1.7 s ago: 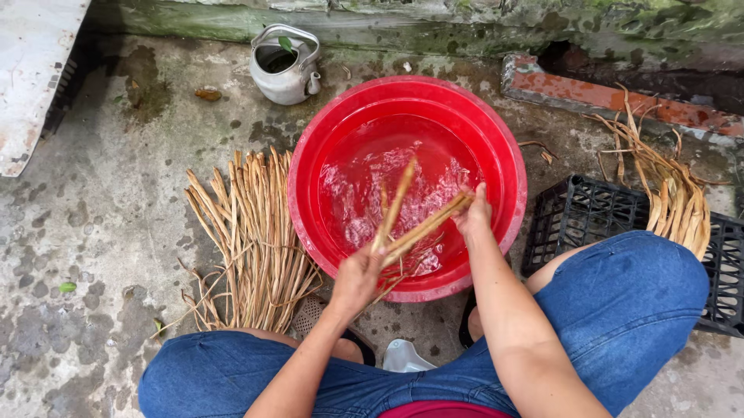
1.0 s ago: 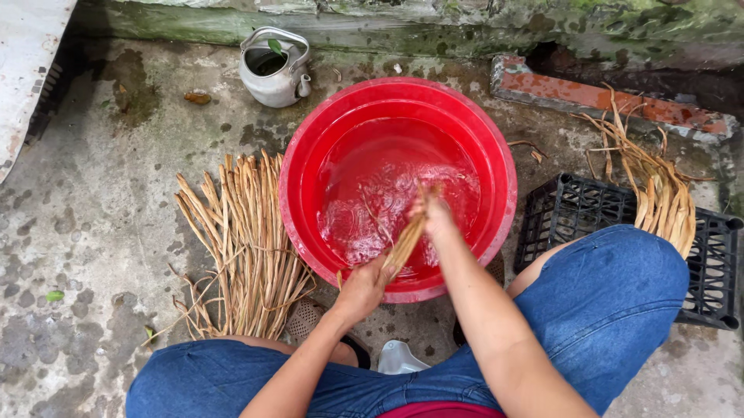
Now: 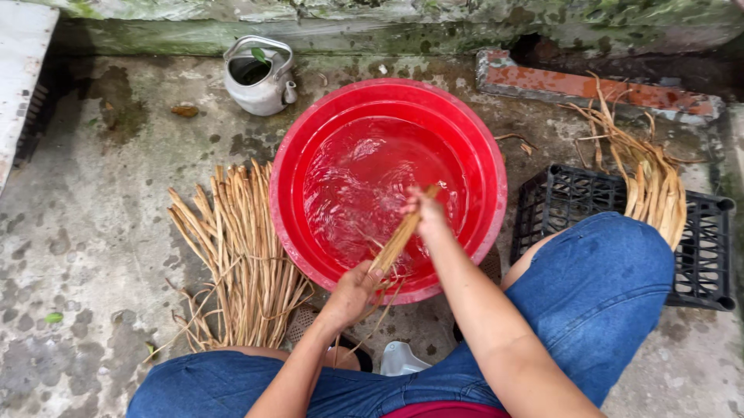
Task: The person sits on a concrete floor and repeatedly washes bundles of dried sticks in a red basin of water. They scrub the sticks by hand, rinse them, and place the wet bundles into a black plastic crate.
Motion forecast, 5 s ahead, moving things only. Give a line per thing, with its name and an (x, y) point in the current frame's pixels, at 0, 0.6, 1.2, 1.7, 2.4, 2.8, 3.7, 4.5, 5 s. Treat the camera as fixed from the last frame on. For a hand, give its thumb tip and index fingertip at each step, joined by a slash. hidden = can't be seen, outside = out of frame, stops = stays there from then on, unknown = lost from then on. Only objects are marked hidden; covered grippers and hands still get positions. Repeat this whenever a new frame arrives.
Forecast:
bundle of dried tan stalks: (393, 247) (348, 219) (393, 247) (354, 215) (384, 150) (384, 175) (395, 205) outside (641, 260)
left hand: (379, 266)/(387, 269) (346, 232)/(352, 238) (367, 274)/(372, 273) (357, 215)/(359, 228) (339, 192)/(335, 176) (355, 225)/(354, 212) (322, 188)/(325, 181) (328, 185)/(335, 185) (307, 190)/(312, 186)
right hand: (412, 186)/(404, 189) (349, 215)/(333, 227) (443, 178)/(436, 176) (357, 238)/(353, 191) (416, 220)/(423, 208) (414, 220)/(415, 220) (437, 217)/(449, 221) outside (628, 324)/(662, 322)

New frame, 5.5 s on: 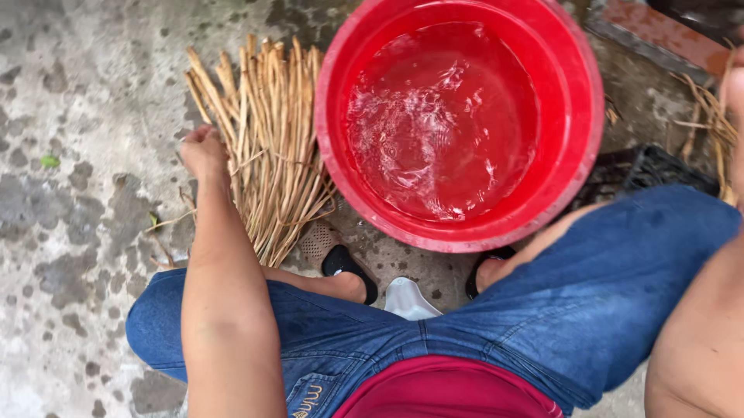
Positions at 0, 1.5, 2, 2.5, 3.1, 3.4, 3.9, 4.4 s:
bundle of long dried tan stalks: hidden (199, 56) (413, 140) (412, 58) (392, 65) (390, 79) (417, 77) (407, 81)
left hand: (215, 124)/(214, 123) (205, 74)/(210, 71) (419, 166)/(408, 140) (404, 139)/(393, 120) (411, 188)/(403, 172) (405, 172)/(389, 157) (415, 149)/(416, 162) (434, 181)/(437, 190)
right hand: (686, 87)/(700, 64) (519, 145)/(514, 110) (411, 154)/(417, 122) (471, 125)/(496, 118) (437, 160)/(447, 161) (430, 167)/(431, 166) (417, 151)/(411, 170) (431, 157)/(424, 166)

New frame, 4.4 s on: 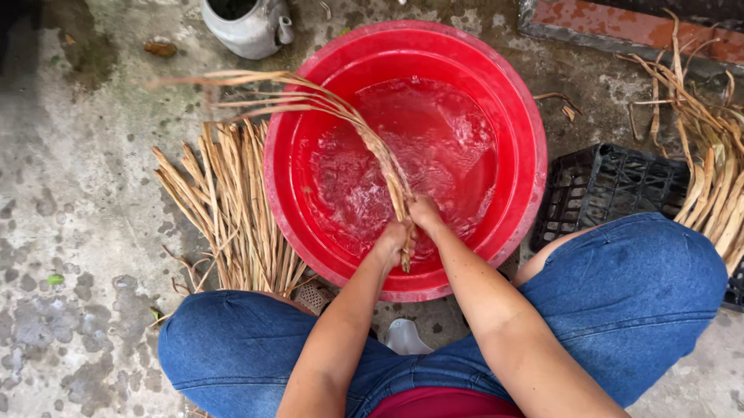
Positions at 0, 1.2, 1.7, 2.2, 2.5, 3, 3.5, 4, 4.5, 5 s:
bundle of long dried tan stalks: (360, 125) (306, 156) (359, 145) (378, 151) (408, 171) (318, 133) (410, 163) (308, 146) (421, 190) (366, 190)
left hand: (410, 212)/(416, 220) (311, 200)/(306, 192) (356, 198)/(352, 181) (401, 223)/(399, 232) (410, 265)/(399, 264) (300, 218)/(304, 196) (423, 237)/(422, 256) (309, 211)/(313, 198) (386, 257)/(391, 254) (241, 278)/(254, 261)
right hand: (402, 190)/(399, 199) (455, 133)/(449, 136) (424, 175)/(415, 179) (376, 196)/(374, 191) (403, 166)/(401, 166) (486, 119)/(463, 135) (418, 153)/(411, 151) (450, 122)/(434, 140) (425, 137)/(414, 148) (492, 119)/(483, 122)

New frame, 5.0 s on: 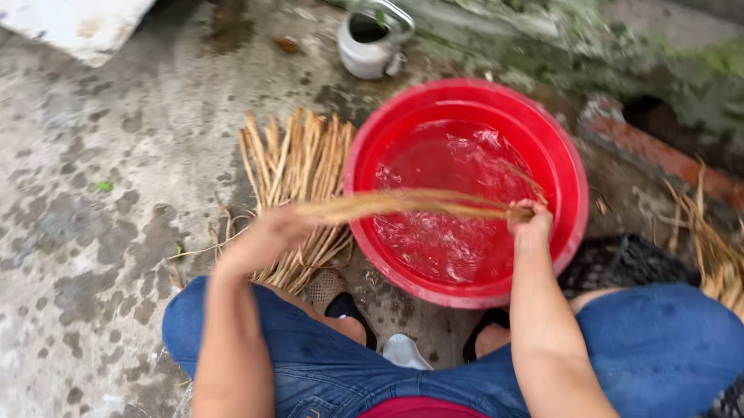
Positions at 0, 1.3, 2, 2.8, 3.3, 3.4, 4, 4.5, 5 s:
bundle of long dried tan stalks: (424, 203) (370, 143) (426, 237) (400, 195) (422, 245) (414, 232) (406, 223) (447, 222) (435, 207)
left hand: (315, 222)/(326, 216) (301, 207)/(307, 215) (364, 257)/(370, 258) (397, 236)/(394, 246) (370, 268)/(364, 285) (350, 255)/(344, 270) (368, 229)/(364, 223) (394, 228)/(394, 213) (421, 209)/(403, 201)
right hand: (538, 192)/(531, 191) (501, 192)/(491, 207) (482, 204)/(473, 200) (415, 199)/(393, 207) (488, 215)/(487, 209) (504, 215)/(496, 214) (386, 230)/(385, 223) (436, 245)/(436, 231) (421, 196)/(408, 207)

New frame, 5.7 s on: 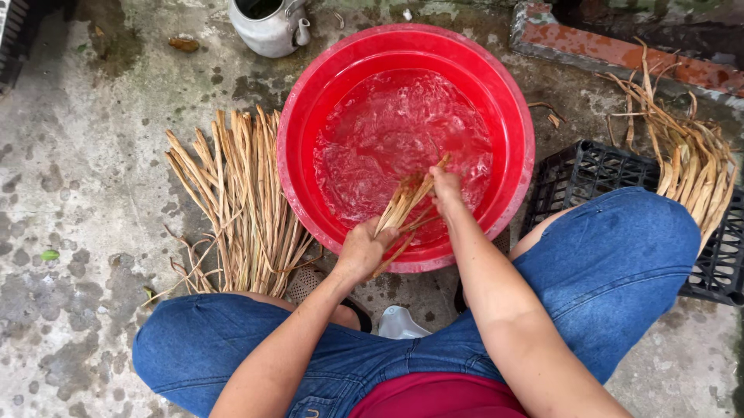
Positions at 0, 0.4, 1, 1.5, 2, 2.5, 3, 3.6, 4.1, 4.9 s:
bundle of long dried tan stalks: (399, 211) (359, 195) (404, 218) (378, 209) (398, 216) (357, 196) (375, 207) (356, 198) (389, 222) (389, 213)
left hand: (391, 229)/(392, 221) (350, 200)/(356, 200) (393, 240)/(390, 256) (367, 228)/(372, 225) (385, 242)/(388, 235) (351, 211)/(360, 210) (367, 221)/(371, 220) (355, 205)/(365, 210) (375, 239)/(383, 247) (373, 242)/(371, 233)
right hand: (426, 154)/(422, 166) (432, 152)/(400, 173) (409, 158)/(403, 162) (482, 144)/(459, 148) (411, 156)/(402, 162) (442, 153)/(419, 165) (392, 175)/(381, 182) (356, 185)/(341, 194) (440, 152)/(427, 158) (409, 147)/(402, 147)

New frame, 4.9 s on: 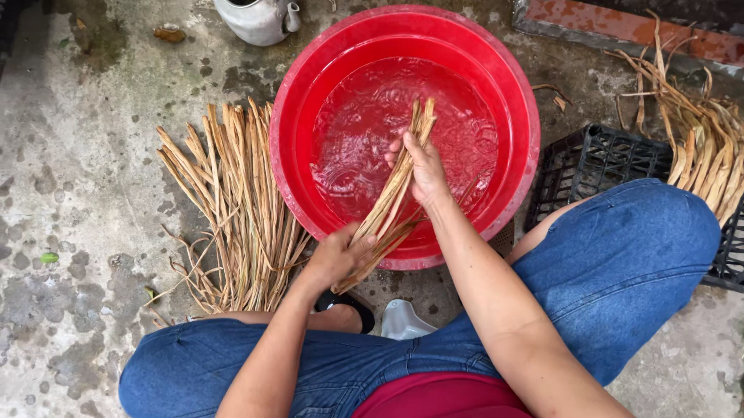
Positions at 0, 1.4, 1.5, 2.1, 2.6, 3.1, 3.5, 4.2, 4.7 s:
bundle of long dried tan stalks: (389, 207) (349, 193) (347, 192) (365, 199) (347, 183) (256, 203) (245, 185) (361, 155) (334, 164)
left hand: (373, 238)/(371, 228) (343, 178)/(361, 173) (341, 175)/(358, 169) (367, 187)/(377, 190) (354, 179)/(357, 183) (52, 209)/(101, 205) outside/(11, 259) (380, 192)/(393, 176) (383, 211)/(382, 177)
right hand: (408, 137)/(400, 137) (369, 157)/(366, 138) (361, 164)/(357, 149) (384, 143)/(383, 158) (348, 170)/(336, 164) (362, 184)/(351, 184) (448, 135)/(448, 110) (408, 157)/(389, 175) (402, 200)/(402, 187)

